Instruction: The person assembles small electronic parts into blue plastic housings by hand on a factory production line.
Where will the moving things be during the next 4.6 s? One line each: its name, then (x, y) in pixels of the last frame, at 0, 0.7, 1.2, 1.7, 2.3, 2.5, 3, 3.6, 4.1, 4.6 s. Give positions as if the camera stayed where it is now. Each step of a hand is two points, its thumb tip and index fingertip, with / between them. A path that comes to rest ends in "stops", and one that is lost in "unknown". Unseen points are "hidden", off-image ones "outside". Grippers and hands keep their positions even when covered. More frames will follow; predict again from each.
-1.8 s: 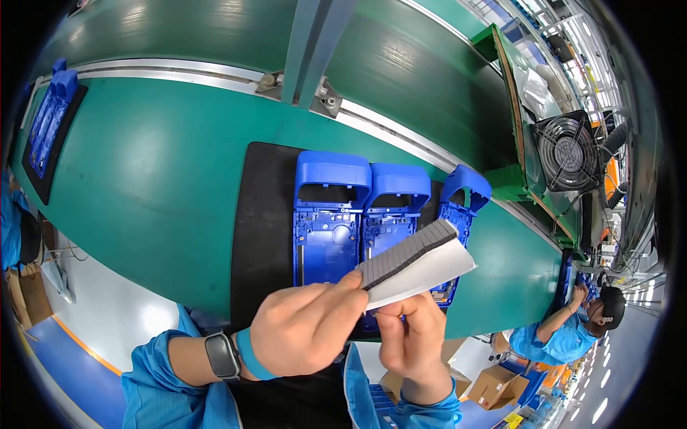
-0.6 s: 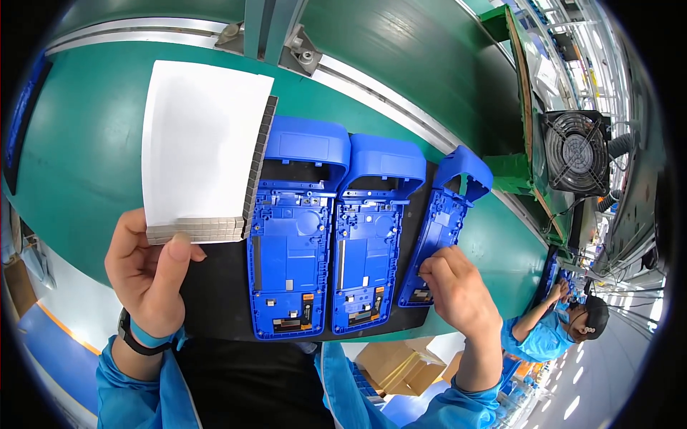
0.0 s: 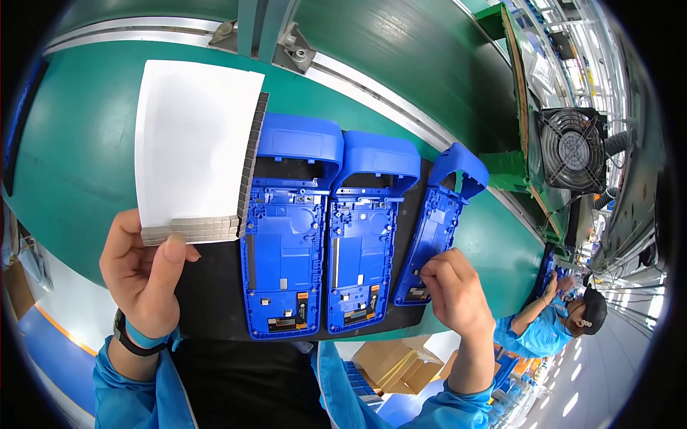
white backing sheet with grey foam pads: (196, 152) (198, 153) (198, 153) (198, 155) (196, 167) (215, 171) (214, 156) (444, 297) (412, 310) (112, 177)
black foam tray: (301, 243) (301, 243) (301, 243) (301, 243) (301, 243) (301, 243) (301, 243) (431, 284) (512, 306) (578, 335)
blue plastic housing: (286, 228) (286, 228) (286, 228) (286, 228) (286, 228) (286, 228) (286, 228) (412, 305) (481, 309) hidden
blue plastic housing: (364, 233) (364, 233) (364, 233) (364, 233) (364, 233) (364, 233) (364, 233) (451, 292) (498, 283) hidden
blue plastic housing: (437, 223) (437, 223) (437, 223) (437, 223) (437, 223) (433, 229) (405, 240) (477, 287) (511, 259) hidden
right hand: (428, 277)/(430, 274) (432, 286)/(433, 283) (431, 287)/(431, 284) (405, 322)/(426, 286) (426, 310)/(457, 270) (399, 299)/(428, 269) (386, 284)/(421, 242) (347, 350)/(352, 333) (461, 329)/(453, 328) (502, 303)/(502, 301)

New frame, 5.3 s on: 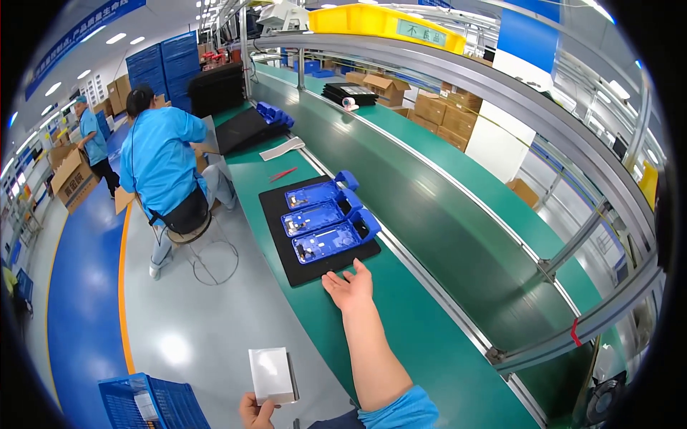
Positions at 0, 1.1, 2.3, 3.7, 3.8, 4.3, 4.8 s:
white backing sheet with grey foam pads: (273, 375) (409, 384) outside (486, 384) stops
black foam tray: (319, 228) (431, 427) outside stops
blue plastic housing: (319, 192) (432, 392) (483, 421) stops
blue plastic housing: (321, 214) (446, 421) outside stops
blue plastic housing: (334, 238) outside outside stops
left hand: (271, 402)/(271, 397) (380, 409)/(378, 400) outside (461, 408)/(461, 401) stops
right hand: (354, 258)/(342, 272) outside outside outside outside outside outside

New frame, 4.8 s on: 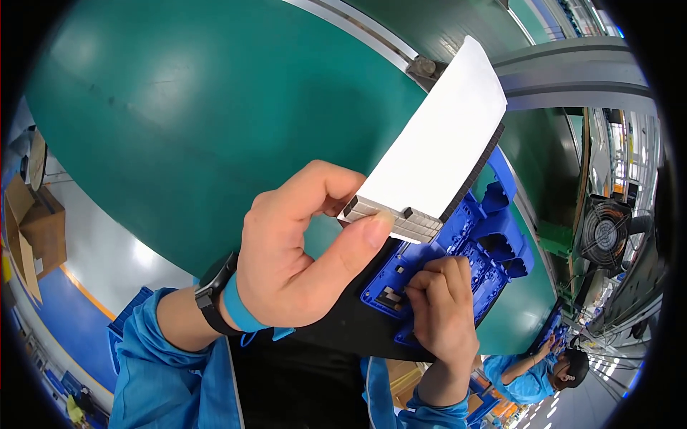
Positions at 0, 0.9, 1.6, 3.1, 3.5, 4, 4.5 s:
white backing sheet with grey foam pads: (435, 148) (440, 162) (468, 282) (457, 241) stops
left hand: (383, 224)/(368, 200) (389, 232)/(380, 210) (416, 322)/(420, 305) (408, 293)/(403, 276) stops
right hand: (410, 291)/(415, 282) (412, 287)/(420, 284) (426, 306)/(440, 307) (427, 316)/(432, 312) (427, 317)/(434, 313) (429, 327)/(436, 323) (427, 327)/(433, 323)

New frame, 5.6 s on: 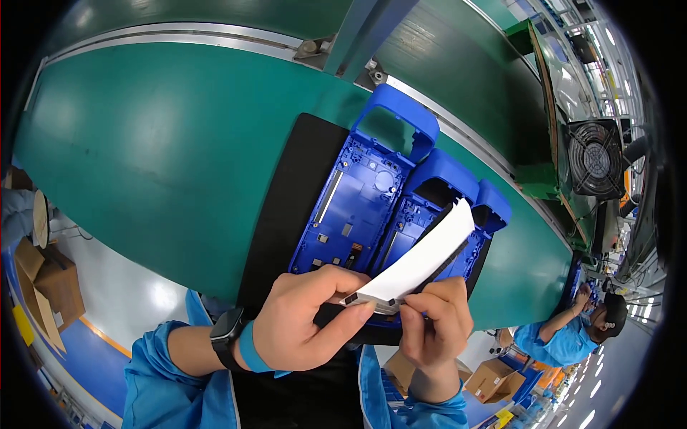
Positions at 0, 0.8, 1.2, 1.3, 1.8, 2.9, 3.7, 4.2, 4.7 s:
white backing sheet with grey foam pads: (421, 260) (391, 227) (375, 209) (376, 209) (378, 211) (378, 212) (342, 147) (383, 230) (433, 327)
black foam tray: (367, 234) (367, 234) (367, 234) (367, 234) (367, 234) (367, 234) (367, 234) (367, 234) (485, 281)
blue plastic housing: (359, 191) (359, 191) (359, 191) (359, 191) (359, 191) (359, 191) (359, 191) (359, 191) (476, 283)
blue plastic housing: (414, 227) (414, 227) (414, 227) (414, 227) (414, 227) (414, 227) (414, 227) (414, 227) (507, 278)
blue plastic housing: (467, 247) (467, 247) (467, 247) (467, 247) (467, 247) (467, 247) (467, 247) (467, 247) (523, 255)
left hand: (366, 307)/(364, 292) (339, 285)/(337, 270) (326, 276)/(320, 259) (326, 276)/(320, 259) (328, 279)/(322, 261) (327, 280)/(320, 261) (283, 205)/(285, 192) (330, 256)/(328, 247) (397, 329)/(402, 321)
right hand: (401, 302)/(410, 298) (452, 301)/(459, 302) (438, 298)/(443, 294) (438, 297)/(443, 293) (437, 298)/(441, 293) (441, 308)/(445, 304) (478, 298)/(487, 282) (429, 328)/(426, 332) (422, 324)/(421, 307)

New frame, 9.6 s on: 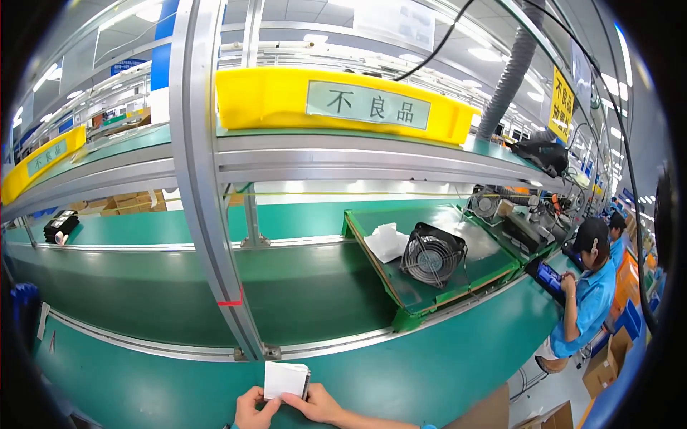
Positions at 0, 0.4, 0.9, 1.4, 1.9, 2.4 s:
white backing sheet with grey foam pads: (287, 382) (287, 386) (286, 379) (281, 387) (292, 387) (304, 377)
left hand: (277, 400)/(273, 396) (281, 409)/(269, 390) (279, 415)/(269, 393) (268, 407)/(261, 387) (279, 408)/(270, 387) (290, 400)/(280, 380)
right hand: (284, 396)/(284, 391) (287, 401)/(285, 394) (289, 405)/(288, 396) (284, 403)/(283, 394) (290, 402)/(295, 401) (302, 392)/(299, 388)

